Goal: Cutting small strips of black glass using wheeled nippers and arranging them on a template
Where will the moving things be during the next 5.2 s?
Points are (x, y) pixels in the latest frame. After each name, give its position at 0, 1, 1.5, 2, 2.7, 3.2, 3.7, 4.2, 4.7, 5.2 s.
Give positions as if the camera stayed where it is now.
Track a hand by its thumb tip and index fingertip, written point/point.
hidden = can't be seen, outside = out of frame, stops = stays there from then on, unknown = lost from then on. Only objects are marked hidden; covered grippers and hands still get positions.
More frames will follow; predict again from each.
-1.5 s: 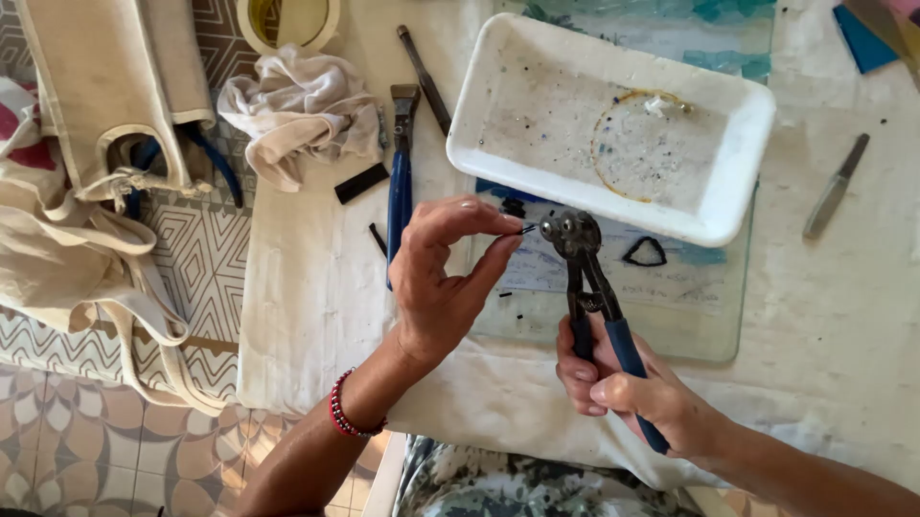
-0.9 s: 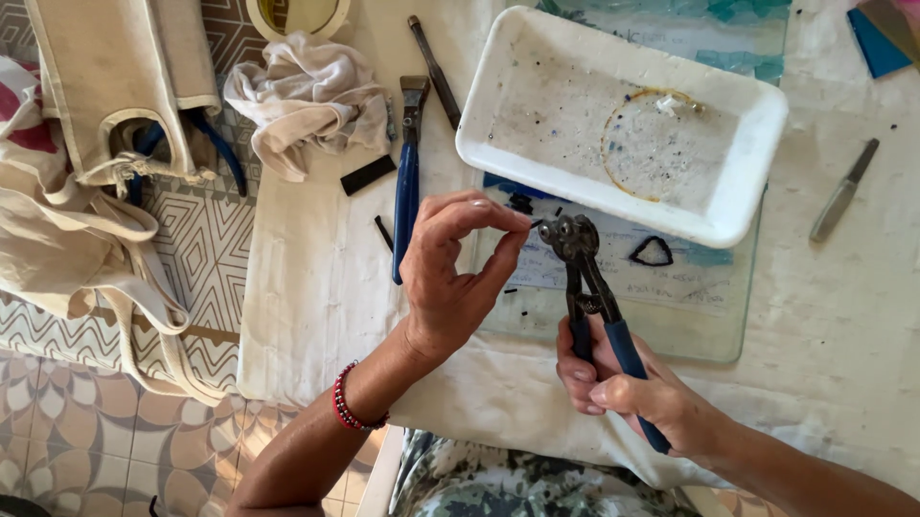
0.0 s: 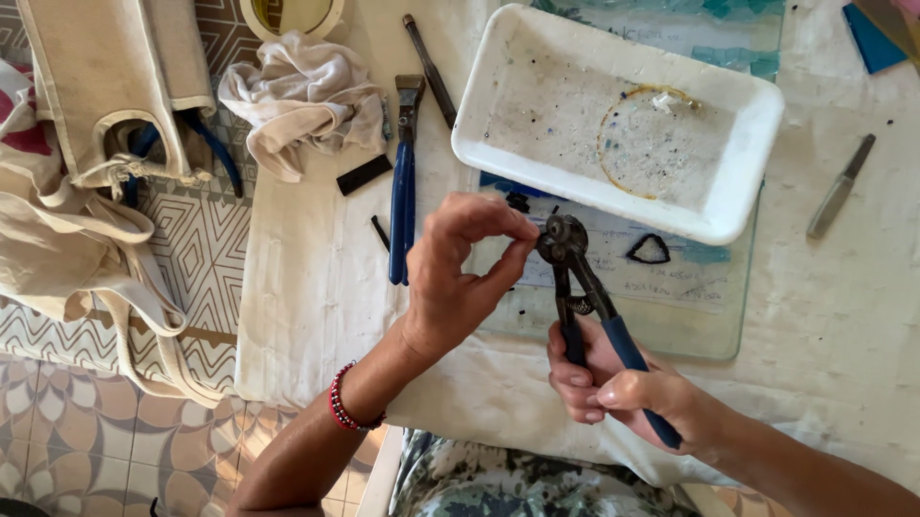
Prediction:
wheeled glass nippers: (582, 297) (581, 294) (581, 295) (582, 297) (581, 300) (581, 301) (577, 294) (667, 246) (670, 246) (684, 237)
small black glass strip: (539, 234) (535, 231) (535, 233) (536, 235) (535, 239) (532, 239) (531, 242) (581, 303) (582, 318) (578, 303)
left hand: (525, 236)/(504, 216) (520, 236)/(474, 180) (522, 239)/(474, 166) (525, 238)/(471, 164) (523, 241)/(469, 163) (520, 237)/(460, 145) (519, 242)/(453, 145) (564, 300)/(539, 233) (575, 312)/(559, 238) (568, 288)/(546, 203)
right hand: (599, 395)/(561, 363) (604, 393)/(572, 365) (605, 399)/(574, 369) (603, 403)/(573, 369) (603, 408)/(573, 372) (606, 401)/(575, 373) (593, 385)/(578, 369) (599, 324)/(611, 291) (595, 321)/(616, 290) (604, 315)/(632, 281)

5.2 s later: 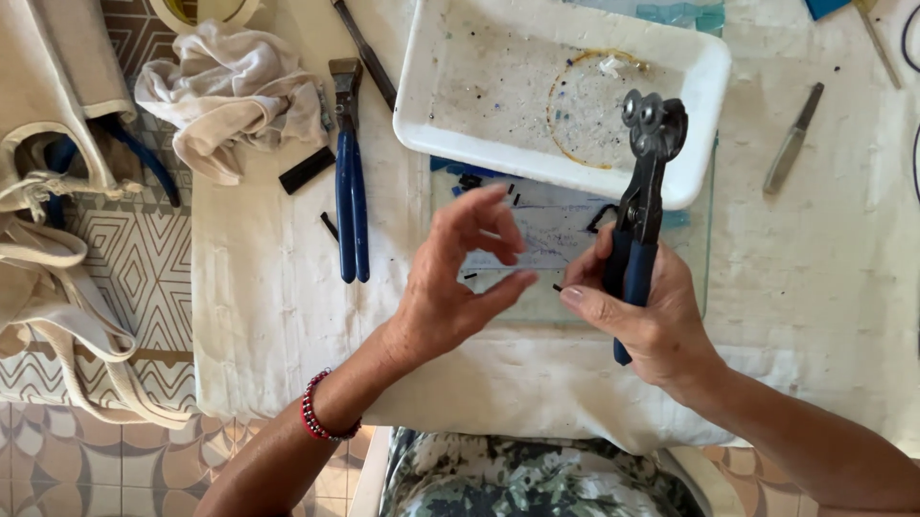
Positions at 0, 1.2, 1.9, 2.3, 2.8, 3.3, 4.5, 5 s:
wheeled glass nippers: (643, 204) (570, 221) (586, 221) (593, 222) (586, 225) (587, 224) (641, 214) (644, 210)
small black glass strip: hidden hidden (494, 222) (494, 221) (500, 230) (506, 240) (557, 280) (548, 279)
left hand: (529, 268)/(495, 182) (443, 210)/(472, 201) (482, 219)/(479, 190) (485, 224)/(469, 182) (477, 224)/(470, 184) (489, 237)/(477, 194) (543, 283)/(530, 262) (542, 285)/(520, 250)
right hand: (570, 292)/(596, 255) (554, 281)/(576, 249) (553, 292)/(573, 261) (557, 295)/(576, 261) (556, 297)/(572, 265) (552, 299)/(563, 264) (560, 284)/(594, 256) (562, 282)/(590, 252)

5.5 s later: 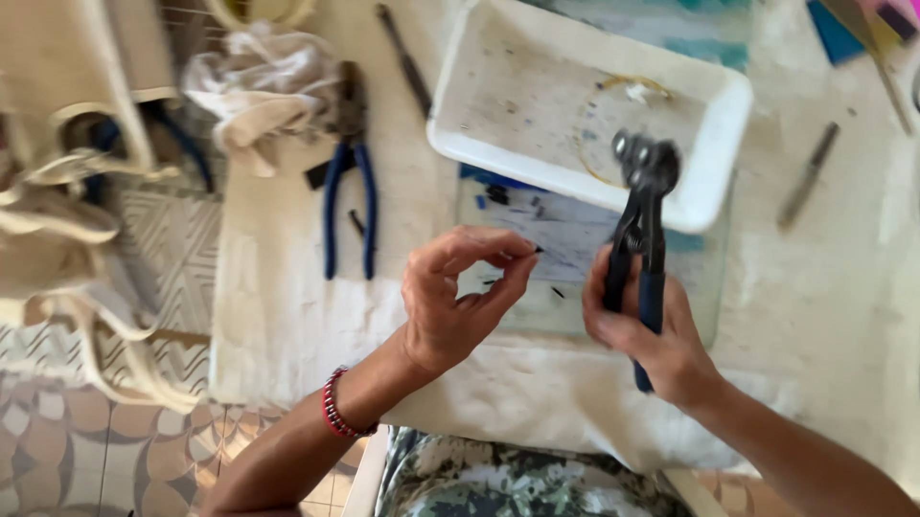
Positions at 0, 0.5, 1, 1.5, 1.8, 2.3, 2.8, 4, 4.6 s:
wheeled glass nippers: (640, 237) (561, 299) (561, 296) (560, 294) (560, 295) (581, 280) (728, 282) (759, 283) (754, 278)
small black glass strip: (539, 250) (521, 229) (524, 229) (524, 231) (522, 230) (504, 210) (495, 218) (487, 224) (471, 217)
left hand: (532, 259)/(522, 245) (512, 242)/(492, 248) (514, 243)/(478, 234) (513, 240)/(479, 229) (511, 236)/(508, 237) (497, 214)/(452, 204) (487, 218)/(480, 198) (477, 222)/(473, 207) (460, 219)/(445, 200)
right hand: (590, 318)/(589, 294) (551, 385)/(526, 361) (556, 381)/(531, 363) (553, 379)/(539, 363) (552, 376)/(543, 365) (569, 374)/(554, 348) (672, 363)/(667, 331) (693, 364)/(679, 319) (693, 363)/(679, 319)

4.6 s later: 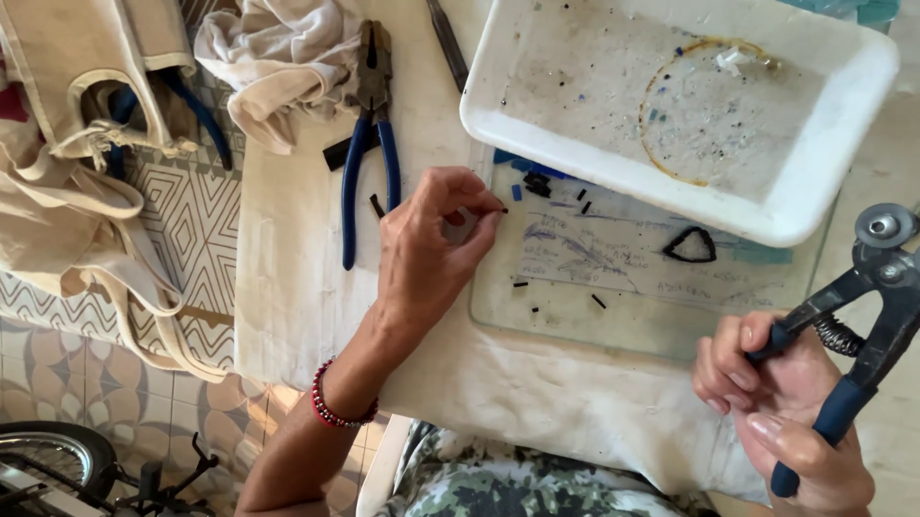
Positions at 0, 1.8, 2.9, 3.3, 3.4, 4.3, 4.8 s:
wheeled glass nippers: (855, 316) outside stops
small black glass strip: (586, 207) (586, 207) (586, 207) (565, 227) (563, 229) (553, 239) (541, 232)
left hand: (491, 213)/(474, 195) (477, 214)/(463, 181) (440, 214)/(445, 184) (451, 212)/(450, 187) stops
right hand: (758, 415)/(747, 356) (858, 313)/(848, 311) (593, 242)/(595, 224) (573, 241)/(581, 221) (571, 237)/(578, 219) (554, 238)/(571, 235) (561, 236)/(555, 223)

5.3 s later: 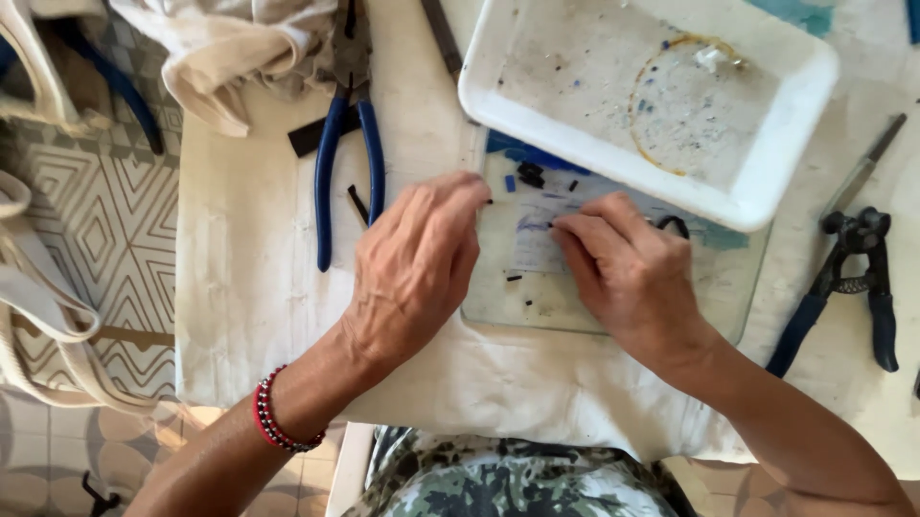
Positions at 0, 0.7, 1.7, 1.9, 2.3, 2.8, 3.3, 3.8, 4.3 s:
wheeled glass nippers: (851, 276) (851, 276) (879, 250) (832, 231) (682, 235) (670, 233) (674, 236) (699, 228) (911, 261)
small black glass strip: (551, 225) hidden (698, 142) (697, 146) (728, 154) (705, 151) (705, 157) (714, 157) (736, 177)
left hand: (466, 211)/(480, 191) (695, 159)/(693, 160) (668, 146)/(679, 137) (662, 150)/(666, 139) (675, 154)/(680, 152) (662, 148)/(665, 147) (664, 152)/(666, 146) (670, 148)/(677, 149) (677, 170)/(695, 165)
right hand: (558, 223)/(562, 220) (768, 251)/(801, 222) (868, 314)/(858, 306) (798, 345)/(760, 304) (670, 366)/(624, 308) (650, 362)/(610, 308) (655, 361)/(613, 312) (669, 350)/(645, 317) (821, 351)/(817, 298)

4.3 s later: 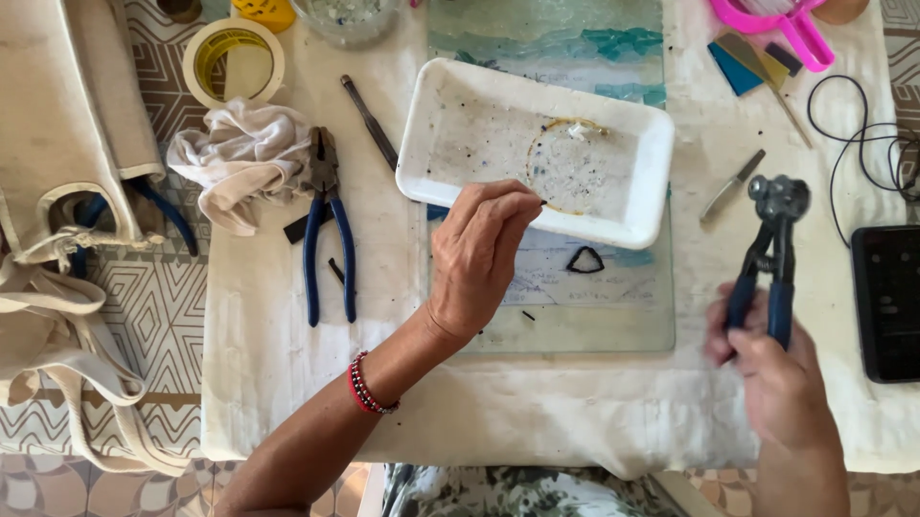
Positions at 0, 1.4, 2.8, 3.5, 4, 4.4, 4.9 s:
wheeled glass nippers: (770, 251) (568, 258) (738, 259) stops
small black glass strip: (543, 203) (538, 196) (521, 267) (524, 274) (518, 269) (442, 265) (434, 251)
left hand: (524, 206)/(536, 201) (523, 199)/(531, 200) (505, 267)/(489, 253) (509, 271)/(500, 251) (497, 274)/(491, 251) (391, 293)/(393, 272) (396, 294)/(397, 266)
right hand: (731, 339)/(720, 296) (565, 345)/(545, 335) (526, 280)/(527, 260) (524, 279)/(528, 266) (518, 274)/(523, 264) (451, 263)/(443, 263) (438, 253)/(436, 243)

